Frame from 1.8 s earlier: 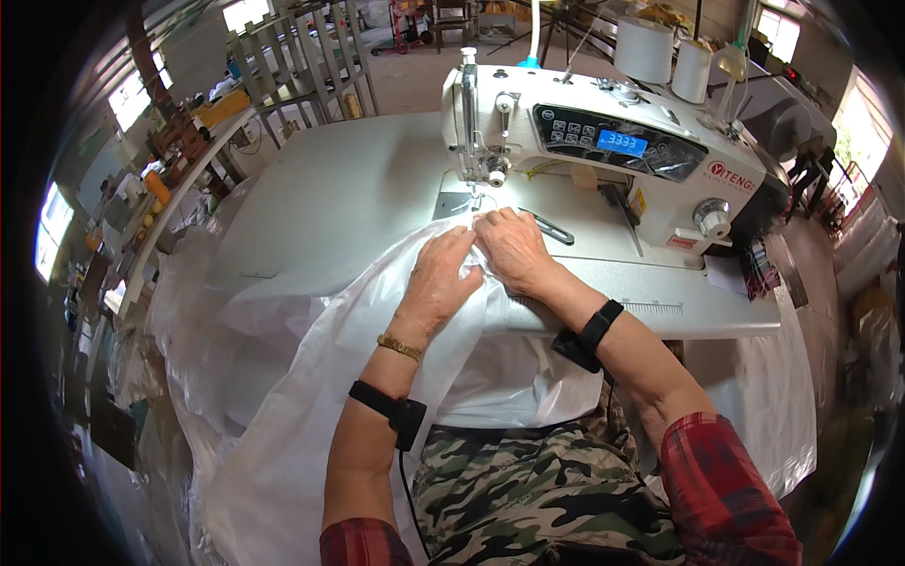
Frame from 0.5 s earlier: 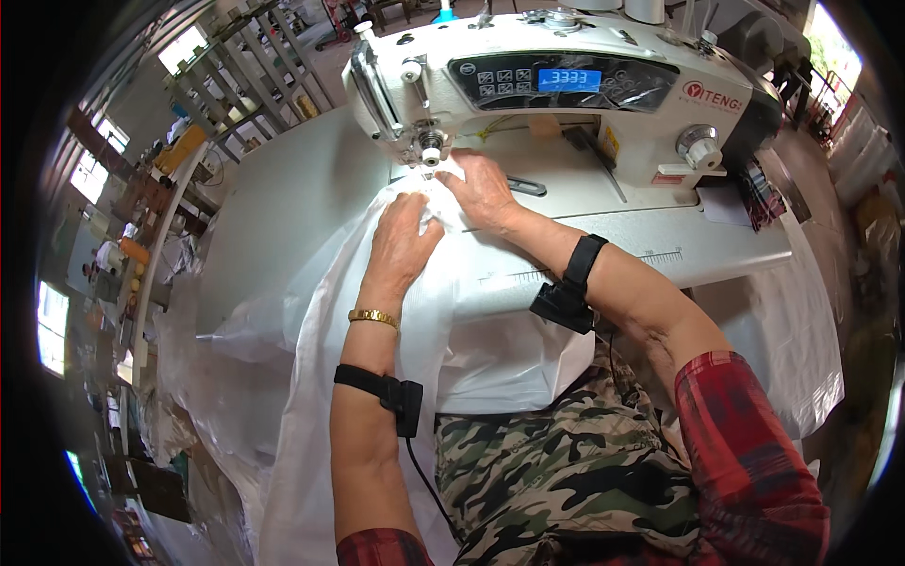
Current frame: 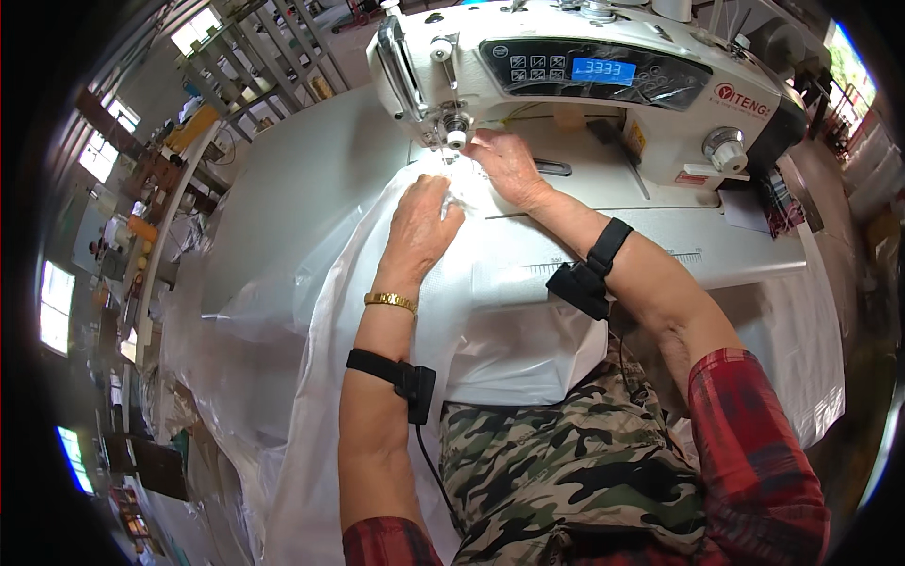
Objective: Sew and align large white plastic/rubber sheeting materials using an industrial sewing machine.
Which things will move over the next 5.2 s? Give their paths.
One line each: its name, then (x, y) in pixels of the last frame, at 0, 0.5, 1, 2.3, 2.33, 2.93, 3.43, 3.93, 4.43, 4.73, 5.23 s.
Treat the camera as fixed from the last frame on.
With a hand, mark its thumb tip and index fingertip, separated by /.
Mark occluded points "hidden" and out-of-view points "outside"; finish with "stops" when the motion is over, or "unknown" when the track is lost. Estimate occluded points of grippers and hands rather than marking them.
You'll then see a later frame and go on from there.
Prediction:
large white plastic sheet: (328, 323) (326, 329) (325, 321) (300, 353) (295, 345) (337, 326) (341, 331) (363, 387) (361, 390) (354, 400) (347, 406)
left hand: (450, 207)/(447, 186) (447, 228)/(451, 205) (447, 209)/(444, 199) (208, 473)/(189, 488) (188, 457)/(170, 470) (339, 394)/(310, 382) (405, 439)/(392, 424) (235, 535)/(228, 510) (448, 490)/(445, 495) (401, 472)/(373, 463) (437, 430)/(444, 425)
right hand: (459, 149)/(460, 139) (463, 149)/(462, 140) (467, 151)/(467, 141) (489, 167)/(492, 153) (490, 171)/(492, 158) (491, 293)/(494, 272) (476, 311)/(482, 295) (557, 379)/(546, 375) (555, 395)/(554, 396) (537, 420)/(560, 421) (523, 435)/(509, 421)

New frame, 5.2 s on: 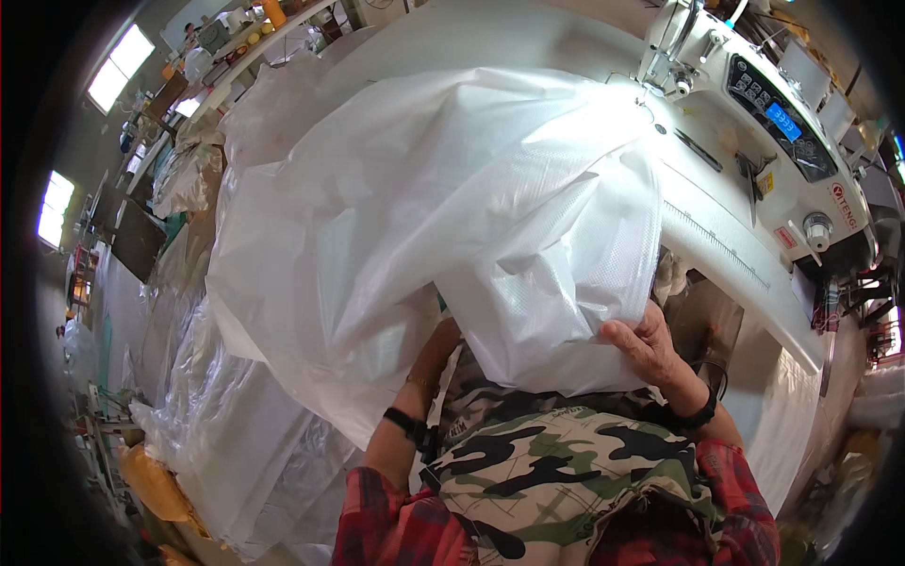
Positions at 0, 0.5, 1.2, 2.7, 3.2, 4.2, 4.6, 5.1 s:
large white plastic sheet: (417, 233) (442, 197) (441, 223) (503, 156) (495, 148) (490, 188) (486, 203) (504, 201)
left hand: (466, 315)/(471, 316) (344, 254)/(340, 247) (351, 294)/(346, 281) (356, 114)/(382, 101) (357, 101)/(383, 87) (349, 191)/(365, 184) (384, 225)/(391, 228) (487, 182)/(482, 187)
right hand: (604, 327)/(590, 314) (612, 296)/(594, 297) (566, 300)/(585, 276) (443, 162)/(432, 149) (422, 146)/(420, 134) (484, 197)/(460, 215) (540, 241)/(517, 251) (471, 272)/(470, 257)

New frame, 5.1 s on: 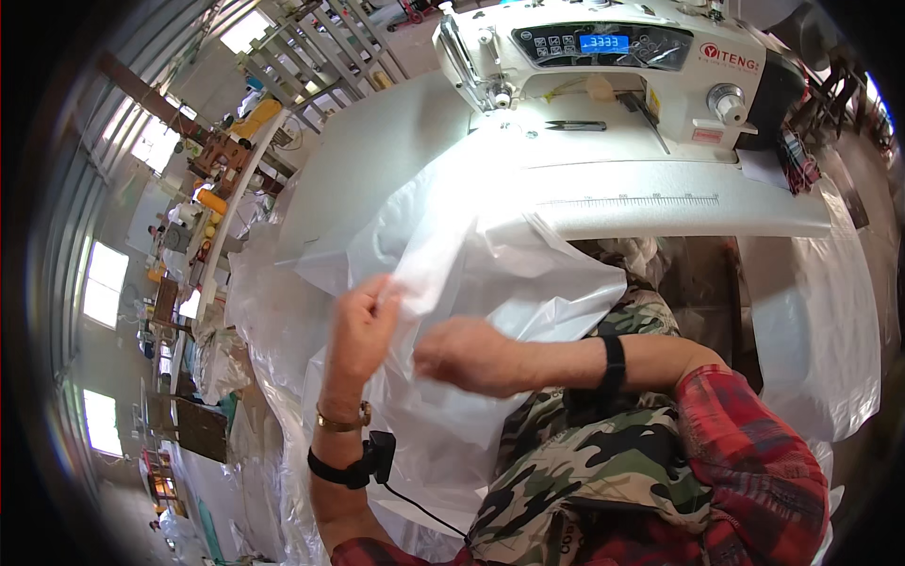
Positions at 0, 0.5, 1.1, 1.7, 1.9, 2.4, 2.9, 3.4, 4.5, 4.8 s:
large white plastic sheet: (421, 297) (406, 280) (408, 294) (426, 308) (421, 306) (446, 288) (451, 285) (449, 284) (433, 283) (433, 277)
left hand: (398, 293)/(401, 295) (341, 185)/(339, 198) (359, 199)/(356, 214) (412, 274)/(409, 279) (482, 317)/(475, 322) (494, 330)/(503, 327) (492, 319)/(499, 321) (458, 307)/(462, 312) (503, 312)/(507, 318) (486, 315)/(483, 324)
right hand: (425, 361)/(421, 350) (488, 166)/(489, 163) (484, 168)/(488, 163) (492, 289)/(487, 299) (513, 342)/(524, 348) (505, 385)/(515, 372) (504, 398)/(503, 383) (579, 258)/(586, 242) (517, 397)/(525, 385) (498, 418)/(501, 406)

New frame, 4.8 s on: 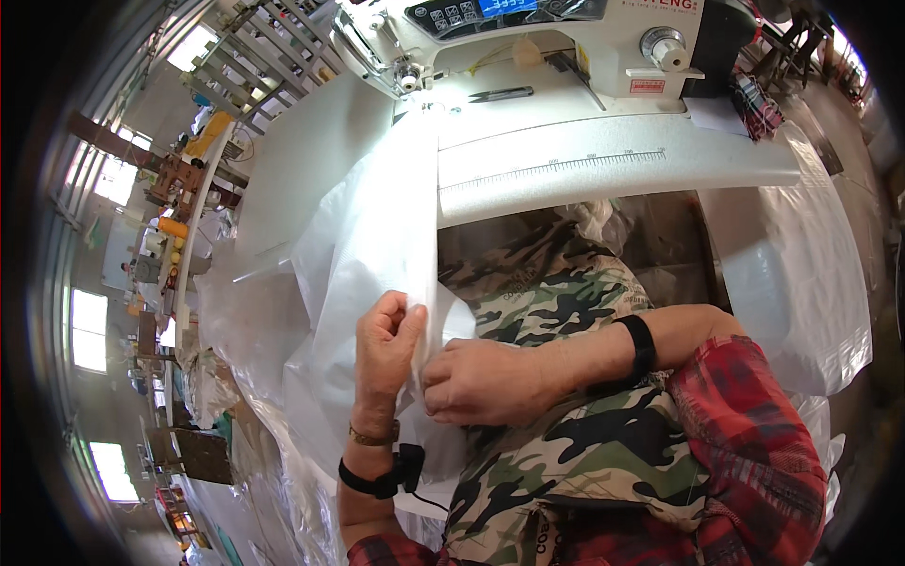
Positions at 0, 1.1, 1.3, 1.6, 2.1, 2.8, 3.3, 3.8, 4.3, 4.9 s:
large white plastic sheet: (361, 276) (337, 293) (334, 314) (333, 320) (330, 321) (356, 283) (340, 251) (342, 243) (356, 272) (366, 290)
left hand: (419, 307)/(419, 317) (417, 329)/(417, 320) (416, 332)/(409, 309) (425, 317)/(410, 294) (397, 306)/(394, 298) (455, 305)/(454, 295) (433, 231)/(425, 241) (425, 145)/(418, 153) (462, 365)/(428, 339) (405, 413)/(406, 416)
right hand: (446, 411)/(448, 397) (414, 223)/(410, 216) (419, 226)/(414, 221) (431, 246)/(420, 241) (423, 222)/(424, 206) (437, 162)/(445, 142) (430, 173)/(438, 142) (438, 160)/(433, 145) (457, 183)/(446, 149) (524, 280)/(537, 287)

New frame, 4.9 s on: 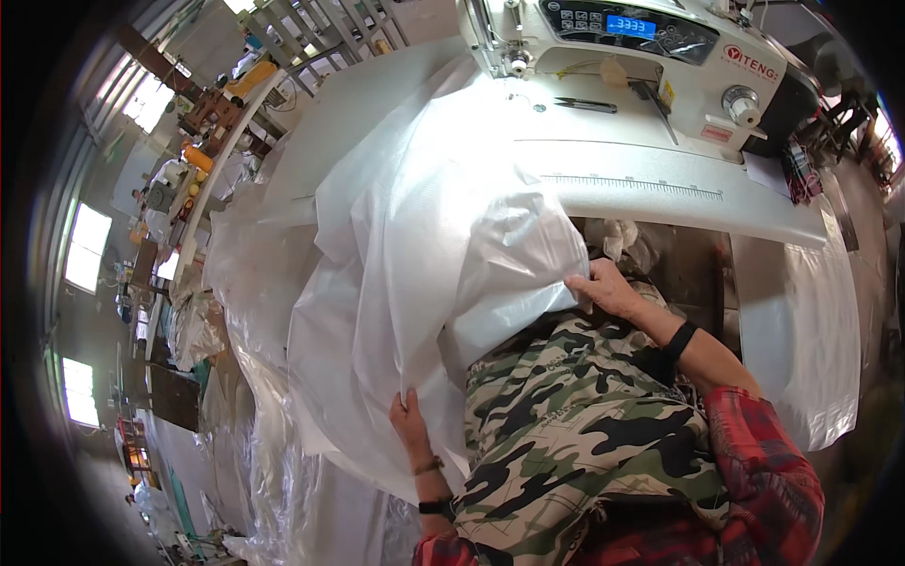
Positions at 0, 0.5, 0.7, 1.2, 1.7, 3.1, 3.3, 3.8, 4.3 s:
large white plastic sheet: (403, 262) (397, 289) (391, 289) (394, 284) (425, 265) (428, 278) (436, 267) (437, 268) (430, 282)
left hand: (411, 396)/(410, 399) (271, 493)/(289, 441) (248, 493)/(260, 449) (268, 433)/(268, 433) (397, 365)/(390, 352) (496, 366)/(494, 370) (494, 369)/(495, 372) (454, 355)/(456, 359) (509, 361)/(508, 358)
right hand: (566, 285)/(575, 294) (499, 316)/(494, 305) (418, 347)/(406, 350) (443, 369)/(433, 369) (449, 425)/(455, 404) (507, 420)/(517, 410) (501, 436)/(509, 424) (579, 270)/(582, 261) (552, 381)/(563, 375)

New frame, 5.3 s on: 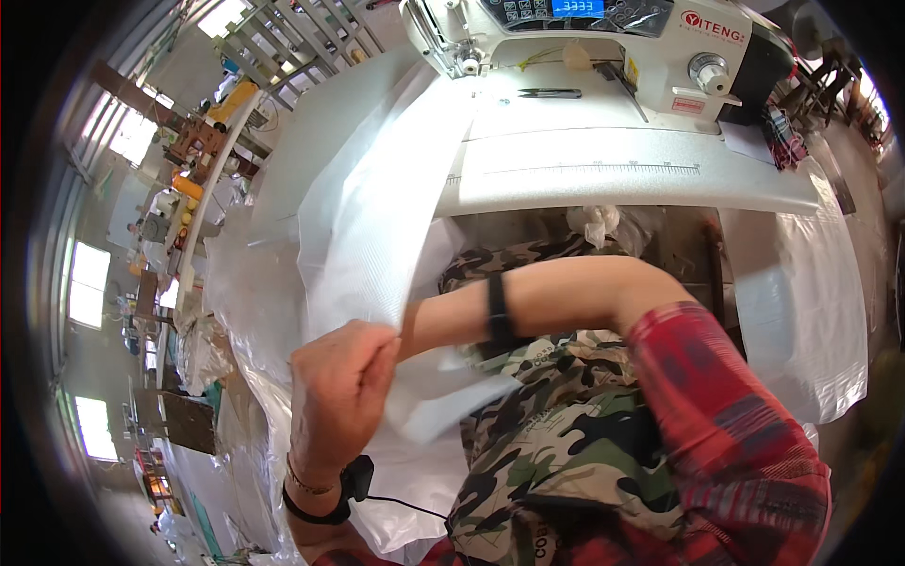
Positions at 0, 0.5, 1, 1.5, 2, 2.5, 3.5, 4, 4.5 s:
large white plastic sheet: (368, 248) (378, 289) (376, 319) (371, 310) (377, 282) (396, 245) (367, 209) (368, 200) (390, 218)
left hand: (374, 345)/(374, 348) (461, 363)/(458, 363) (455, 360)/(446, 338) (441, 343)/(435, 336) (436, 357)/(433, 340) (483, 357)/(488, 349) (463, 186)/(458, 194) (475, 141)/(474, 141) (457, 338)/(414, 319)
right hand: (333, 355)/(318, 345) (484, 320)/(485, 313) (469, 325)/(453, 311) (470, 239)/(464, 229) (467, 192)/(464, 172) (467, 161)/(483, 138) (482, 161)/(481, 130) (488, 147)/(476, 134) (529, 243)/(531, 220)

